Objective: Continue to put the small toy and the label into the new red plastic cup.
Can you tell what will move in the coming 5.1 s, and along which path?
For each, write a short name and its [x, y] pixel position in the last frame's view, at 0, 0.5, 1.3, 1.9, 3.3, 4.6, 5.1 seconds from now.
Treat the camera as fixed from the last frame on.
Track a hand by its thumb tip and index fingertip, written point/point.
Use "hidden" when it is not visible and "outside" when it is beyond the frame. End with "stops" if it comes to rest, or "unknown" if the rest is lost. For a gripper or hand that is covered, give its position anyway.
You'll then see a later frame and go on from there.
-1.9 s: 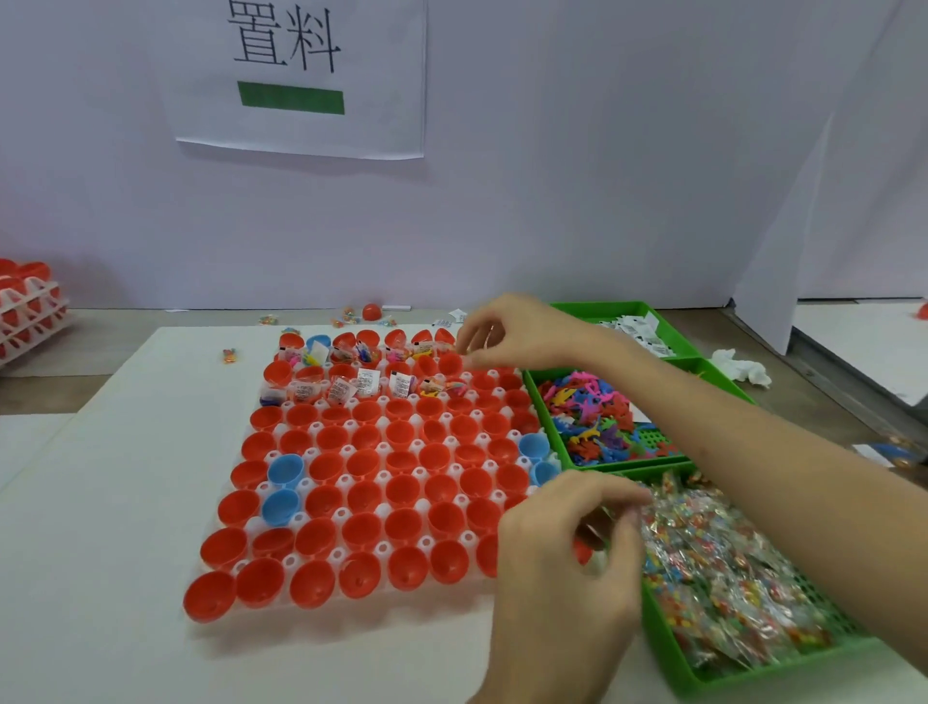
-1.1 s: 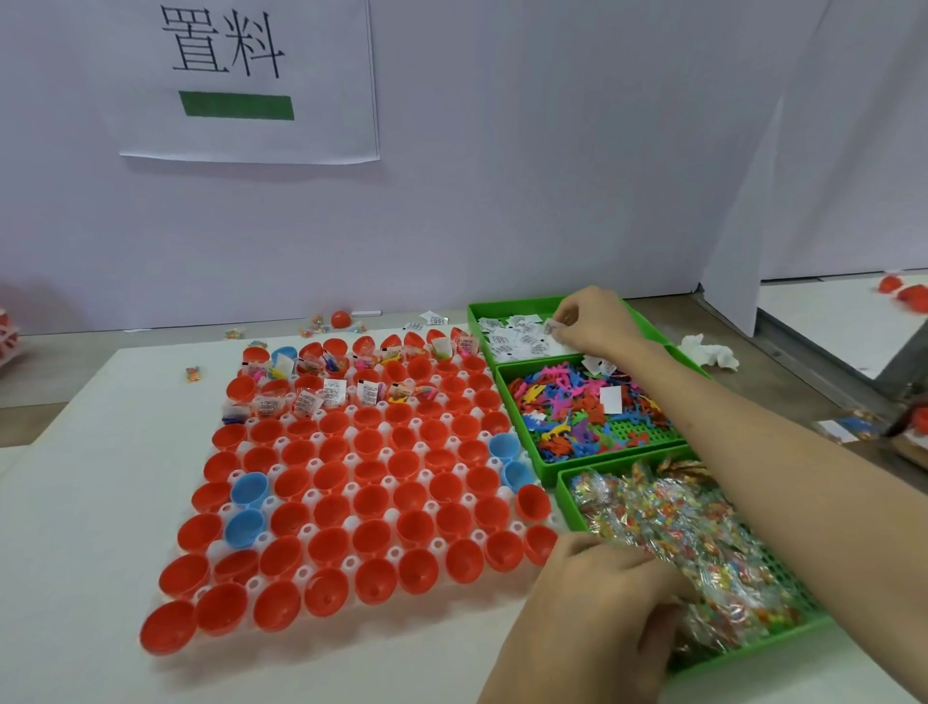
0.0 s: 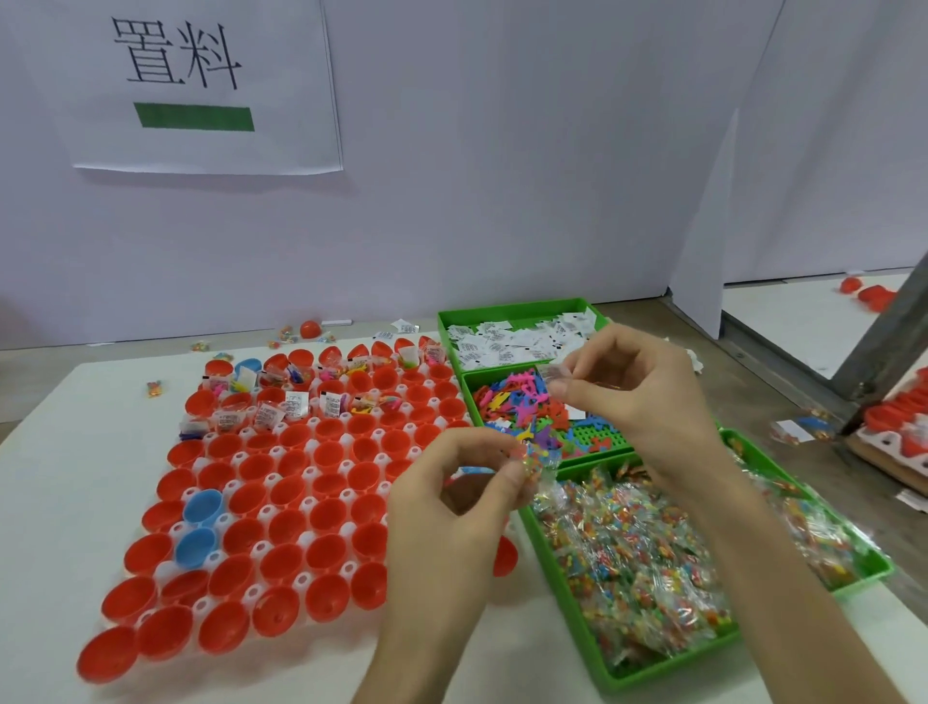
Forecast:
clear candy packet: [534, 459] [508, 437] hidden hidden hidden hidden hidden
white printed label: [554, 375] [530, 409] [508, 444] [569, 494] [532, 465] [479, 436] [475, 430]
small yellow toy: hidden hidden hidden hidden [534, 400] [493, 430] [475, 436]
left hand: [516, 463]/[526, 450] [506, 453]/[510, 438] [513, 454]/[525, 443] [568, 491]/[571, 482] [525, 467]/[520, 477] [480, 430]/[489, 451] [486, 439]/[489, 436]
right hand: [545, 391]/[574, 383] [530, 409]/[537, 386] [505, 445]/[507, 430] [538, 427]/[526, 410] [547, 392]/[541, 398] [495, 428]/[488, 412] [490, 428]/[478, 415]

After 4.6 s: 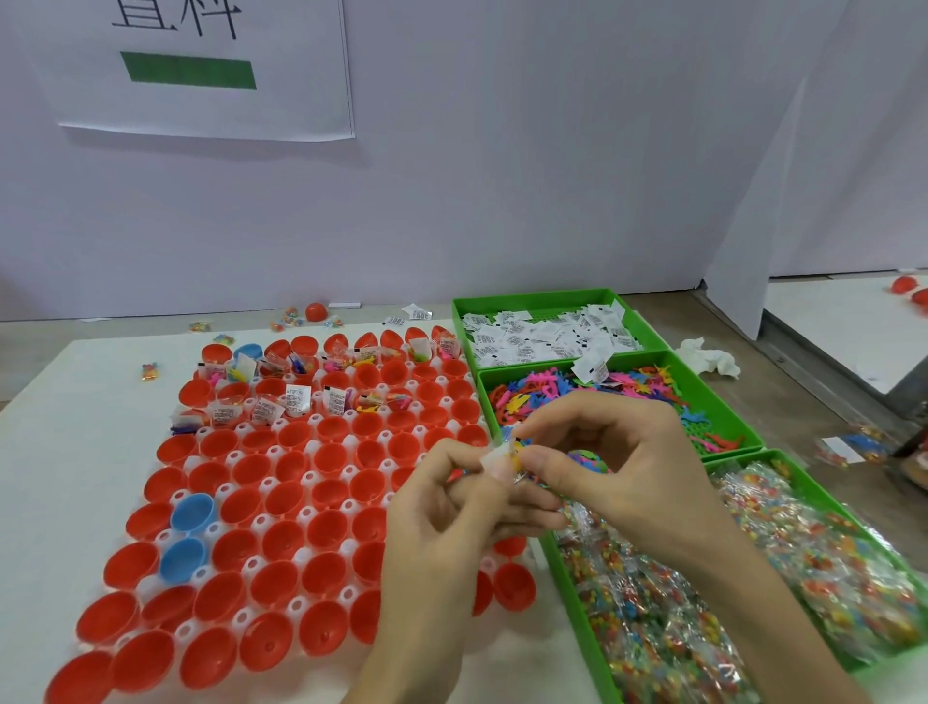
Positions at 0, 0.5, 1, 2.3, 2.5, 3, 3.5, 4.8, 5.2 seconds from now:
white printed label: [500, 462] [496, 456] hidden [427, 389] stops
small yellow toy: [516, 456] [496, 463] hidden [430, 396] stops
white printed label: hidden hidden hidden hidden hidden hidden hidden [596, 395] [559, 407]

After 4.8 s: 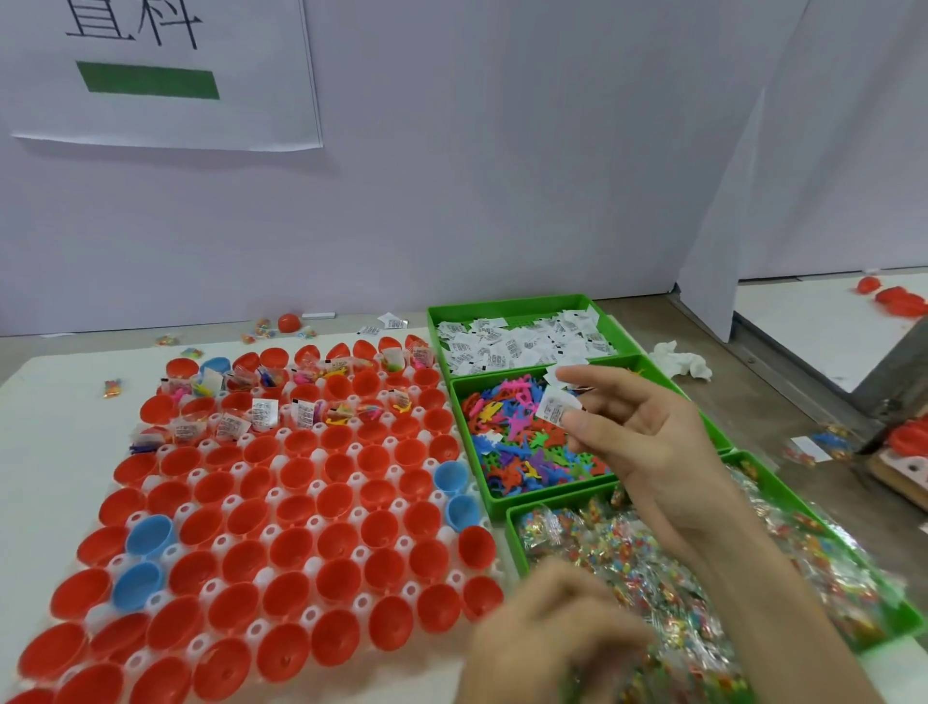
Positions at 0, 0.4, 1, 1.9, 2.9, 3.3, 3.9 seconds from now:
white printed label: [558, 404] [525, 415] [507, 428] [543, 559] [563, 555] hidden hidden
left hand: [636, 653]/[654, 665] [661, 647]/[692, 662] unknown
right hand: [567, 429]/[555, 378] [523, 420]/[520, 402] [503, 432]/[502, 410] [539, 555]/[517, 512] [557, 427]/[530, 423] unknown

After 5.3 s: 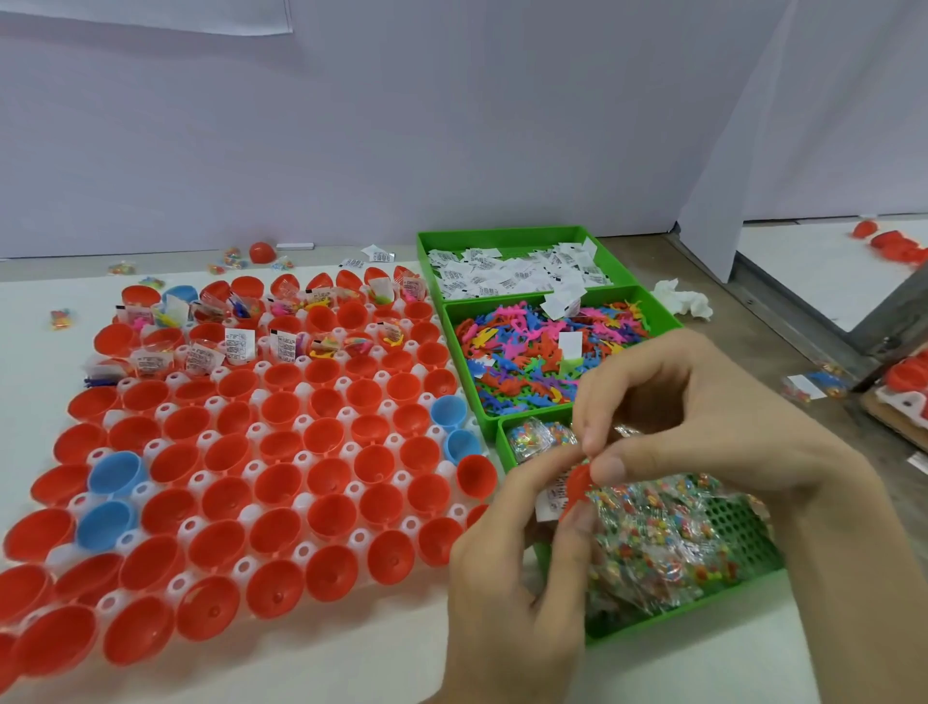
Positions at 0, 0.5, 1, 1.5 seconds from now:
white printed label: [552, 498] [559, 505] [565, 493] [577, 464]
left hand: [592, 513]/[604, 446] [608, 531]/[599, 451] [608, 525]/[574, 452] [609, 524]/[579, 489]
right hand: [589, 469]/[588, 441] [587, 487]/[573, 423] [574, 471]/[560, 427] [596, 460]/[593, 420]

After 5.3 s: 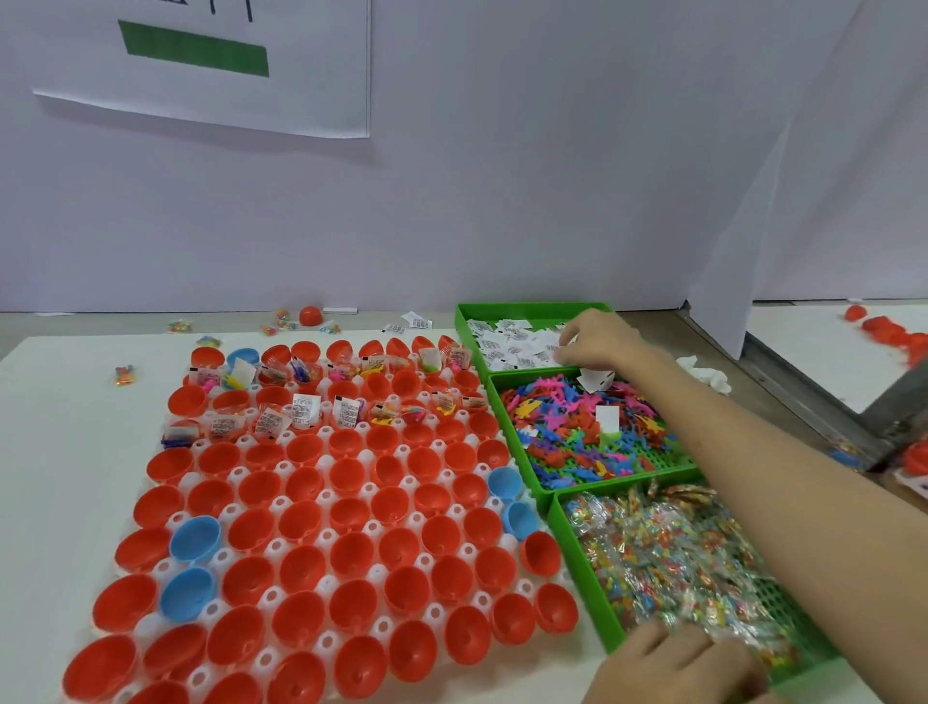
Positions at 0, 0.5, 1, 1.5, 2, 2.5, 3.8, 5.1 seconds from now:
white printed label: hidden hidden hidden hidden [605, 322] hidden [649, 362] [603, 393]

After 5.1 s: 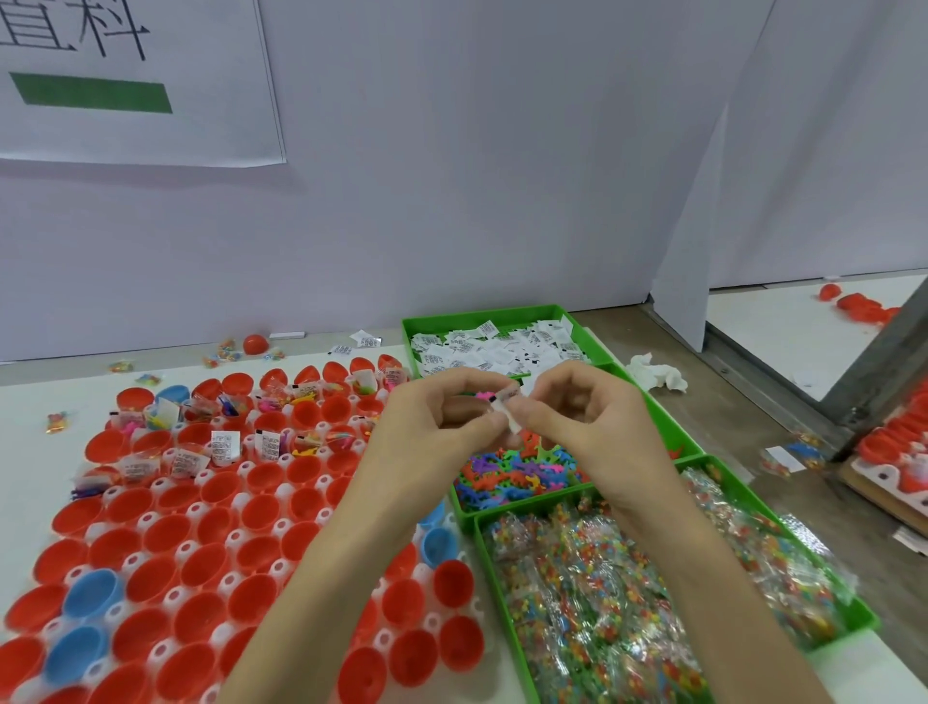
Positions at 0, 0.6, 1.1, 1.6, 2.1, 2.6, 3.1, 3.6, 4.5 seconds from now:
white printed label: [506, 411] [495, 423] [479, 410] [481, 408] [473, 404] [465, 390] [469, 392] [484, 406] [489, 395]
small orange toy: hidden hidden hidden hidden hidden [521, 424] [529, 390] [498, 412] [492, 401]
left hand: [507, 413]/[519, 385] [504, 435]/[528, 400] [461, 407]/[467, 400] [466, 398]/[494, 388] [464, 396]/[488, 384] [460, 386]/[480, 370] [466, 388]/[477, 373] [485, 411]/[501, 391] [488, 397]/[494, 372]
right hand: [506, 404]/[526, 405] [501, 414]/[508, 421] [504, 434]/[502, 438] [515, 462]/[510, 463] [515, 470]/[510, 469] [516, 421]/[531, 422] [525, 392]/[540, 390] [501, 410]/[507, 393] [503, 394]/[497, 377]

